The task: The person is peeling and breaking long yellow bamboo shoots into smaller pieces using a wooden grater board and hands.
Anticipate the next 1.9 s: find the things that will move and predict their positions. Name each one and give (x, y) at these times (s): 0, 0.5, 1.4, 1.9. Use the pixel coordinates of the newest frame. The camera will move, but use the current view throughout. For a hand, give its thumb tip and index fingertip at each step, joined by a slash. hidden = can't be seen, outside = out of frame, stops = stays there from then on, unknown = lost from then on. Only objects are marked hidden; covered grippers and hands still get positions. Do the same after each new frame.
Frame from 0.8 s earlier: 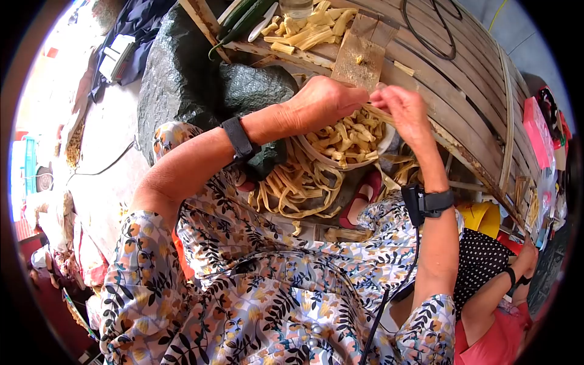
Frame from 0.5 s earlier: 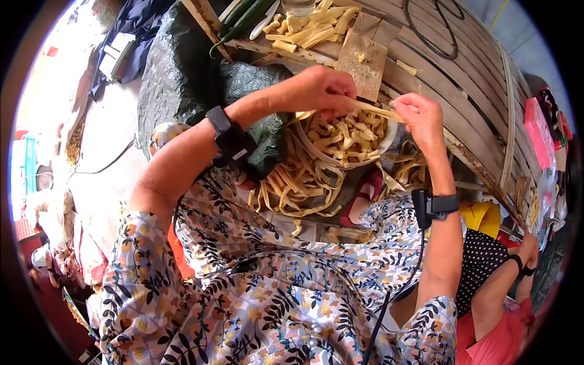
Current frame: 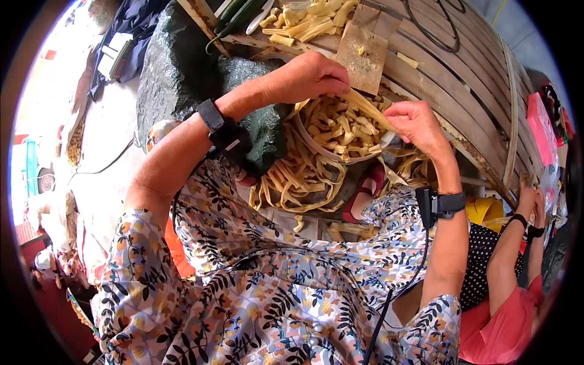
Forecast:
long yellow bamboo shoot strip: (363, 104) (370, 90) (367, 84) (376, 86)
left hand: (345, 91)/(338, 87) (360, 88)/(360, 99) (359, 73)/(363, 76) (361, 83)/(363, 88)
right hand: (388, 119)/(384, 120) (366, 112)/(351, 94) (365, 87)/(367, 82) (394, 80)/(393, 74)

